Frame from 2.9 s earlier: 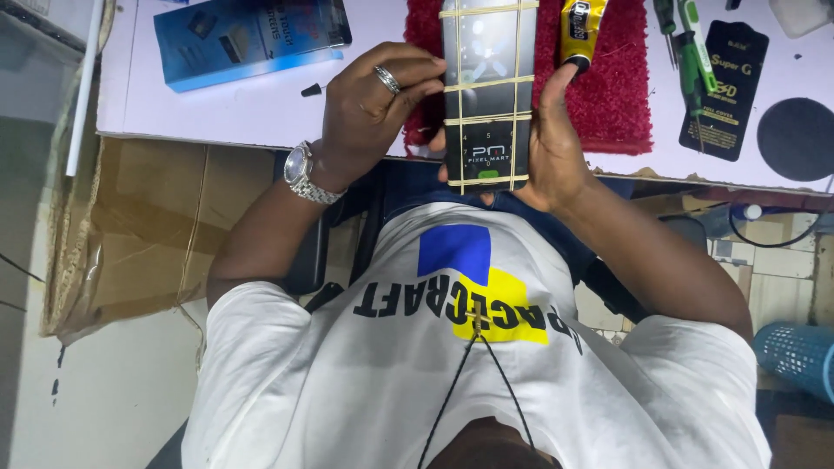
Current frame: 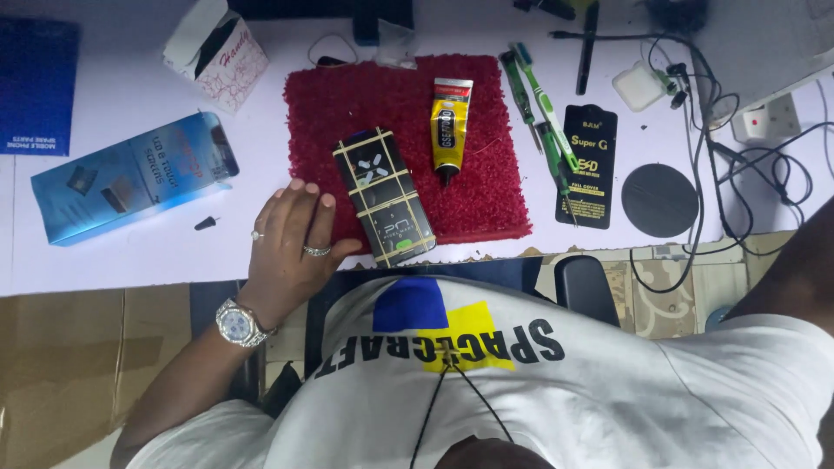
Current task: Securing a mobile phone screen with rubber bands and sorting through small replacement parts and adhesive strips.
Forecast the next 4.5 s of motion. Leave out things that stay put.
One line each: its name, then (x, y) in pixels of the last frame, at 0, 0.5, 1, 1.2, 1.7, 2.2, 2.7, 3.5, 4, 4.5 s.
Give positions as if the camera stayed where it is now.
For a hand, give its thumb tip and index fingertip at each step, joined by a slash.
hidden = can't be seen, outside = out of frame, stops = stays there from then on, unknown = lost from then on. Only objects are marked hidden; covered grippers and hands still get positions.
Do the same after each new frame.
yellow glue tube: (450, 128) (450, 128) (450, 128) (441, 84) hidden hidden hidden hidden hidden hidden
open box of small parts: hidden hidden (757, 203) (670, 227) (493, 202) (484, 196) (486, 207) (490, 201) stops
plain black phone: hidden hidden hidden (725, 287) (523, 251) (509, 252) (503, 277) stops
green and pink wipe packet: hidden hidden (798, 188) (639, 196) (463, 172) (463, 172) (471, 178) (472, 190) (464, 181) hidden
bundle of dark metal parts: hidden hidden (765, 132) (596, 160) (450, 143) (444, 144) hidden hidden hidden (446, 147)
left hand: (362, 244)/(335, 197) (363, 249)/(339, 197) (430, 179)/(481, 169) (451, 149)/(476, 149) (425, 78)/(454, 62) (418, 199)/(440, 113) (449, 191)/(465, 164) (470, 196)/(483, 192) (457, 192)/(452, 193) (383, 240)/(385, 234)

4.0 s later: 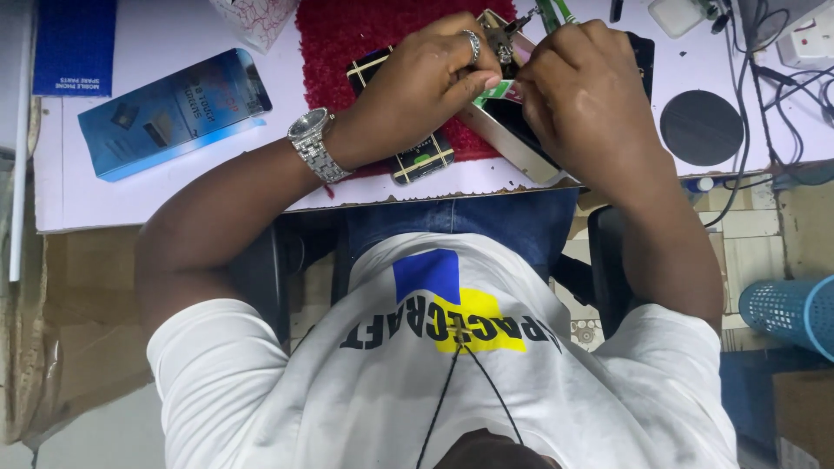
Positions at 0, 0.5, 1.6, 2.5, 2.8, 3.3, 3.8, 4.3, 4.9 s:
plain black phone: (524, 125) (524, 125) (524, 125) (524, 125) (524, 125) (524, 125) (548, 114) (623, 25) (565, 39)
green and pink wipe packet: (499, 90) hidden (423, 56) (428, 48) stops
torn green packet strip: hidden hidden (382, 75) (353, 98) (346, 89) (384, 125) (279, 52) stops
left hand: (499, 75)/(493, 80) (428, 113)/(428, 116) (341, 64)/(344, 74) (336, 78)/(319, 98) (314, 76)/(332, 93) (372, 101)/(380, 93) (299, 76)/(267, 82) (443, 83)/(425, 81) (501, 105)/(501, 111)
right hand: (520, 79)/(531, 75) (442, 108)/(449, 118) (405, 79)/(398, 39) (402, 80)/(412, 103) (390, 87)/(411, 118) (376, 96)/(397, 119) (571, 190)/(559, 120) (660, 31)/(659, 60) (605, 108)/(591, 68)

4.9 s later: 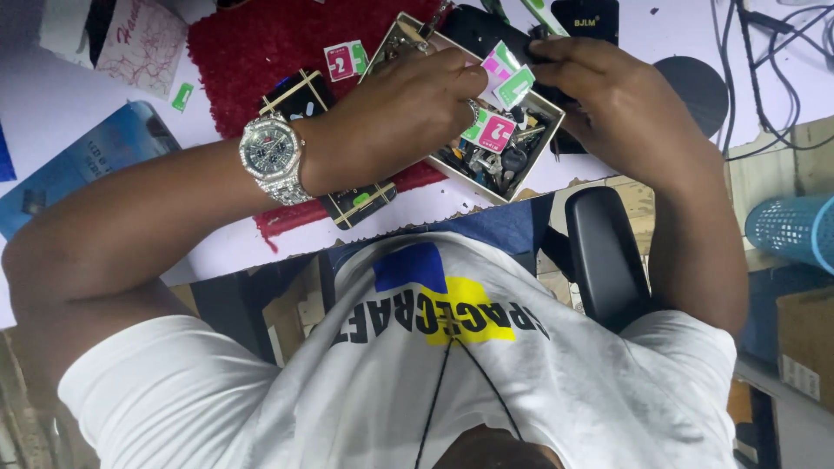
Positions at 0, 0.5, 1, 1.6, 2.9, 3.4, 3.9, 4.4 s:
green and pink wipe packet: (489, 130) (427, 158) (358, 188) (216, 162) (226, 176) (228, 183) hidden hidden
small white wipe: hidden hidden hidden (293, 213) (284, 184) (278, 182) (260, 212) (250, 205)
left hand: (437, 126)/(435, 137) (406, 141)/(379, 162) (325, 182)/(332, 184) (207, 153)/(221, 156) (227, 169)/(228, 164) (207, 166)/(203, 165) (260, 216)/(253, 215) (235, 207)/(245, 193)
right hand: (557, 111)/(534, 69) (411, 169)/(419, 145) (348, 176)/(357, 172) (293, 224)/(294, 221) (281, 180)/(292, 177) (277, 188)/(276, 167) (267, 210)/(253, 165) (258, 220)/(268, 210)

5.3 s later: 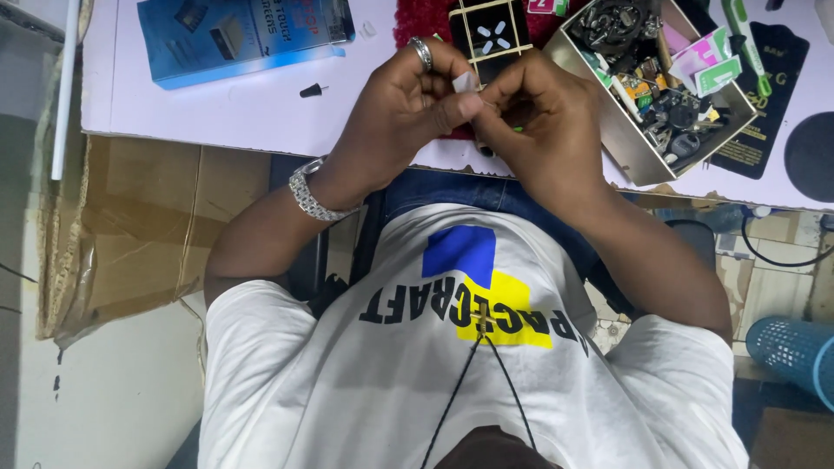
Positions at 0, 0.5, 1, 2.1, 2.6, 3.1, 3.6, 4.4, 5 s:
phone wrapped in rubber bands: (498, 68) (517, 98) (507, 97) (505, 96) (486, 70) (461, 38) (440, 29) stops
small white wipe: (464, 83) (558, 116) (537, 132) (504, 150) hidden hidden hidden hidden hidden
left hand: (475, 102)/(469, 83) (497, 142)/(511, 87) (482, 160)/(548, 80) (480, 162)/(548, 75) unknown
right hand: (460, 105)/(487, 111) (567, 118)/(571, 116) (530, 150)/(533, 138) (506, 159)/(505, 149) (628, 55)/(653, 59) (630, 39)/outside (530, 77)/(542, 30) (531, 75)/(531, 32) (536, 69)/(530, 45)

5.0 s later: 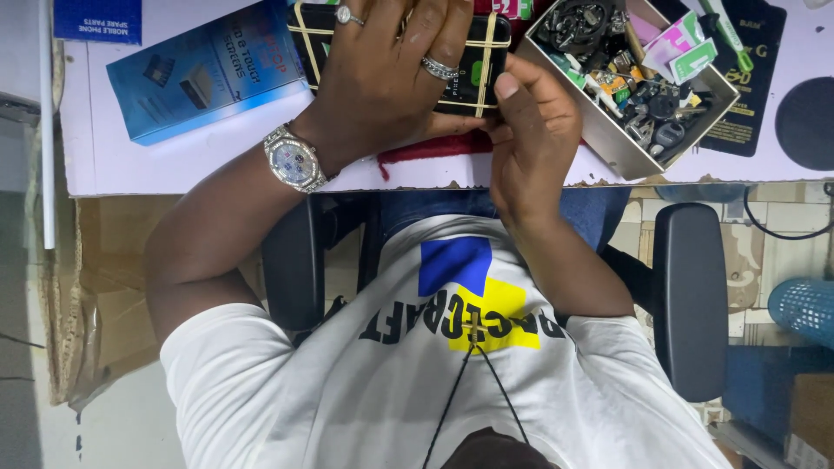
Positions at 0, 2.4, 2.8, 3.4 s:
phone wrapped in rubber bands: (399, 57) (415, 91) (430, 90) (426, 90)
left hand: (510, 128)/outside (446, 182)/(485, 79) (489, 155)/(503, 89) (539, 75)/(560, 63)

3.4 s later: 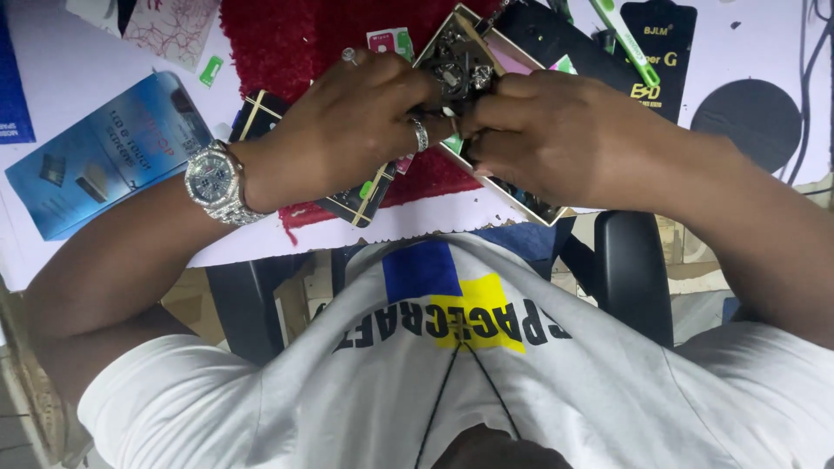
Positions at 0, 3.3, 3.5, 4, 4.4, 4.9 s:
green and pink wipe packet: hidden outside (498, 40) (435, 186) (384, 211) (359, 248)
bundle of dark metal parts: (459, 72) (405, 54) (445, 89) (446, 76) stops
left hand: (425, 132)/(440, 122) (422, 90)/(403, 36) (466, 138)/(463, 62) (425, 176)/(425, 174) (371, 222)/(378, 228) (316, 192)/(319, 197)
right hand: (473, 160)/(496, 164) outside (506, 36)/(526, 50) (435, 175)/(452, 161) (387, 218)/(405, 226) (371, 244)/(362, 250)

